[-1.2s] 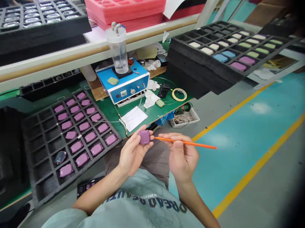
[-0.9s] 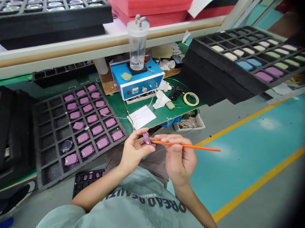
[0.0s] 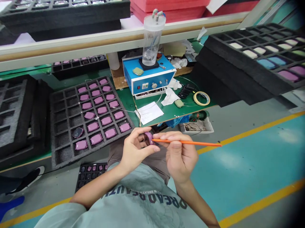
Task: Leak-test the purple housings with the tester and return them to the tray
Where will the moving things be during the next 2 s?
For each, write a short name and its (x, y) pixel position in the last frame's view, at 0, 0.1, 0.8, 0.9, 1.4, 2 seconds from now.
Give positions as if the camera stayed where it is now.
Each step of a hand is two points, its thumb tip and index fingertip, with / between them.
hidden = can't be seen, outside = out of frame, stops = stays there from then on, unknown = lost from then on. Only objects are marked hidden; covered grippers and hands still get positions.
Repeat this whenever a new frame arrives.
purple watch housing: (148, 138) (149, 140) (145, 165) (148, 165) (136, 117) (179, 20)
orange stick: (187, 142) (188, 146) (184, 176) (188, 181) (158, 114) hidden
left hand: (161, 150)/(151, 130) (162, 152)/(153, 132) (160, 178)/(151, 152) (162, 179)/(154, 154) (141, 119)/(139, 105) (184, 29)/(176, 4)
right hand: (175, 142)/(168, 141) (176, 143)/(169, 144) (174, 171)/(169, 172) (179, 178)/(173, 176) (158, 113)/(159, 111) (184, 102)/(177, 113)

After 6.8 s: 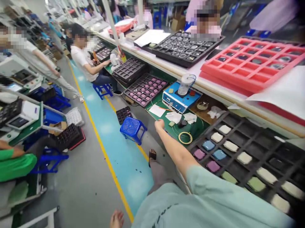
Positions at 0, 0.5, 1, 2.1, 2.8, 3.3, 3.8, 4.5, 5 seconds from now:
stack of white paper slips: (157, 110) (157, 110) (152, 118) (147, 109) (150, 106) (142, 120) (140, 114) (155, 119) (152, 110)
black pen: hidden hidden hidden (202, 109) (152, 100) (143, 110) (142, 104) (166, 105) (204, 123)
right hand: (154, 120)/(156, 120) (158, 108)/(161, 110) (153, 113)/(153, 115) (197, 106)/(201, 109) (144, 96)/(148, 104) (137, 104)/(138, 110) (134, 100)/(135, 107) (161, 98)/(160, 109) (199, 112)/(199, 120)

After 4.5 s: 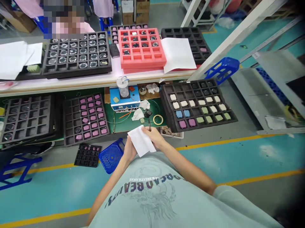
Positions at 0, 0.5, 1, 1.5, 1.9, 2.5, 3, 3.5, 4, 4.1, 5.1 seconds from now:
stack of white paper slips: (142, 141) (123, 133) (126, 122) stops
white paper form: hidden (167, 117) (143, 135) (129, 127) stops
black pen: (150, 126) (182, 112) (150, 143) (149, 140) (137, 135) (138, 127) (129, 124) (129, 124) (129, 127) (129, 130) (134, 134)
black pen cap: hidden hidden hidden (144, 145) (131, 140) (129, 132) (131, 136) (130, 136) (130, 137) (129, 137) (122, 132)
left hand: (130, 133)/(138, 132) (127, 131)/(127, 129) (127, 129)/(130, 129) (123, 129)/(121, 124) (131, 142)/(132, 145) (130, 132)/(128, 133) (129, 137)/(130, 137) (129, 137)/(129, 137) (129, 137)/(129, 138) (128, 138)/(128, 138) (124, 132)/(122, 131)
right hand: (142, 127)/(147, 134) (172, 109)/(173, 112) (144, 132)/(149, 134) (147, 134)/(147, 137) (134, 131)/(135, 136) (133, 126)/(133, 125) (123, 126)/(123, 126) (124, 125)/(124, 126) (126, 126)/(124, 125) (127, 130)/(124, 127) (132, 133)/(130, 129)

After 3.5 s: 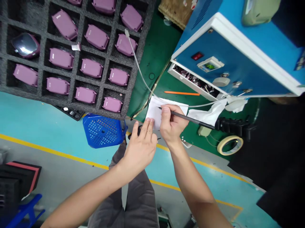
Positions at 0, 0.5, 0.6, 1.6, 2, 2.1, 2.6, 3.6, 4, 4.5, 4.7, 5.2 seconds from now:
white paper form: (162, 116) (162, 116) (162, 116) (168, 118) (168, 110) stops
black pen: (186, 118) (185, 131) (179, 137) (175, 145) (222, 152) (209, 131) (197, 109) (196, 110) (196, 110) (197, 109) (196, 109) (199, 109)
black pen cap: (159, 139) (157, 140) (157, 140) (151, 124) (164, 131) (164, 133) (164, 133) hidden hidden (164, 134) stops
left hand: (155, 140)/(151, 137) (154, 140)/(151, 138) (153, 142)/(151, 140) (155, 128)/(154, 122) (156, 132)/(157, 128) (157, 134)/(157, 129) (156, 133)/(157, 130) stops
right hand: (166, 108)/(161, 109) (171, 115)/(167, 108) (166, 126)/(166, 118) (170, 137)/(170, 127) (195, 133)/(191, 120) (187, 121)/(178, 116) (174, 104)/(168, 105) (173, 103)/(168, 106) (174, 103)/(168, 106) (176, 103)/(169, 106) (176, 103)/(169, 107) (178, 102)/(171, 105)

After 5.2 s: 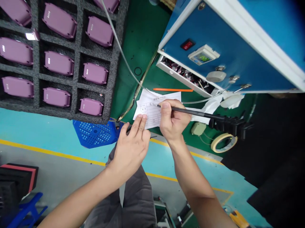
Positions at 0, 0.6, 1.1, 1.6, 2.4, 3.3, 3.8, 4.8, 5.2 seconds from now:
black pen: (189, 111) (189, 112) (189, 112) (188, 115) (187, 120) (188, 122) (188, 121) (190, 121) (191, 121)

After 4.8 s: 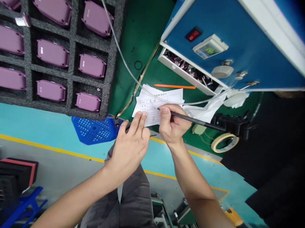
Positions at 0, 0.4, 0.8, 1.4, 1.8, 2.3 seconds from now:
black pen: (191, 119) (192, 119) (193, 119) (197, 120) (196, 121) (203, 121)
right hand: (163, 109)/(158, 111) (166, 108)/(160, 110) (167, 108)/(162, 109) (171, 108)/(164, 110) (170, 108)/(164, 109) (177, 108)/(169, 109)

